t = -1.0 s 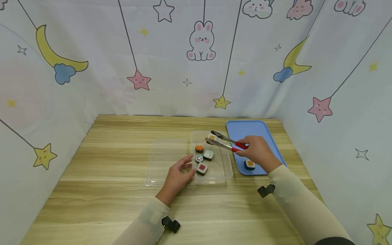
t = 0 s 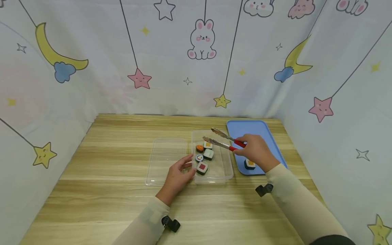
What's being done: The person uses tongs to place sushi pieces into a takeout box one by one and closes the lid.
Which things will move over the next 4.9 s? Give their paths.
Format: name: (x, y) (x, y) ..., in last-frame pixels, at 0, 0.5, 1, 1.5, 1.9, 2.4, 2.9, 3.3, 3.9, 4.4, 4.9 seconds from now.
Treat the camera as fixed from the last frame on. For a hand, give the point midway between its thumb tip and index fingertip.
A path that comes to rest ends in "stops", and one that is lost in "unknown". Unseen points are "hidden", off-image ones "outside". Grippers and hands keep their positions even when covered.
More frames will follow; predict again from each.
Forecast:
metal tongs with red handles: (228, 142) (258, 146) (271, 169) (271, 174) (272, 174) (272, 170) (271, 164) (265, 158) (254, 157) (244, 158) (236, 161)
square sushi with orange center: (250, 164) (250, 164) (250, 164) (250, 163) (251, 163) (251, 159) (249, 152) (243, 148) (230, 147) (220, 151) (214, 160)
right hand: (231, 146) (259, 152) (272, 173) (271, 178) (272, 178) (273, 175) (271, 170) (266, 164) (256, 161) (246, 163) (238, 164)

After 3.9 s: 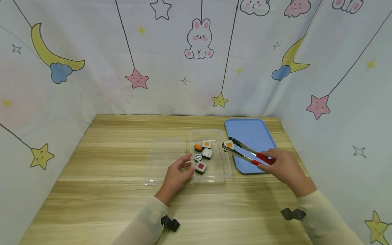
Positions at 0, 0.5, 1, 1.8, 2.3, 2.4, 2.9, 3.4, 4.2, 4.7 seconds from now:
metal tongs with red handles: (252, 156) (242, 157) (234, 160) (246, 152) (273, 150) (277, 148) (289, 151) (290, 155) (291, 158) (291, 158)
square sushi with orange center: (228, 146) (218, 150) (212, 159) (212, 164) stops
right hand: (254, 160) (245, 162) (237, 163) (248, 156) (271, 154) (275, 154) (286, 155) (287, 159) (287, 162) (287, 156)

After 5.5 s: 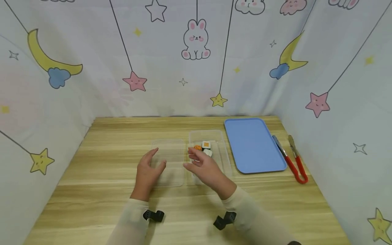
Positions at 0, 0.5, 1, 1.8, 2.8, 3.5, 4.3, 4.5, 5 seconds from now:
clear plastic lid: (165, 163) (165, 163) (166, 162) (160, 160) (183, 139) (194, 127) (199, 127) stops
left hand: (159, 154) (159, 155) (155, 156) (147, 152) (167, 137) (174, 129) (178, 129) stops
right hand: (184, 154) (167, 162) (169, 160) (167, 157) (194, 139) (207, 133) (212, 130) (213, 130) (216, 128)

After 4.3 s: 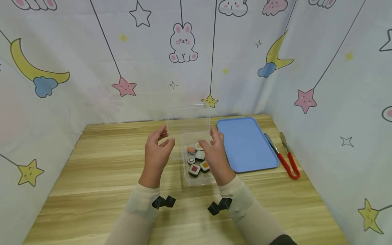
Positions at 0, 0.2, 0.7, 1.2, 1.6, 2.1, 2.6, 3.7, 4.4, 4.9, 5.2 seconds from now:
clear plastic lid: (189, 129) (190, 128) (191, 129) (193, 129) (193, 130) (196, 134) (198, 138) (201, 153) stops
left hand: (168, 132) (168, 132) (169, 132) (170, 133) (169, 133) (170, 137) (172, 143) (181, 160) (182, 165) (182, 166) (186, 156)
right hand: (203, 131) (204, 131) (206, 129) (210, 127) (214, 128) (215, 131) (214, 135) (216, 150) (216, 153) (215, 154) (214, 146)

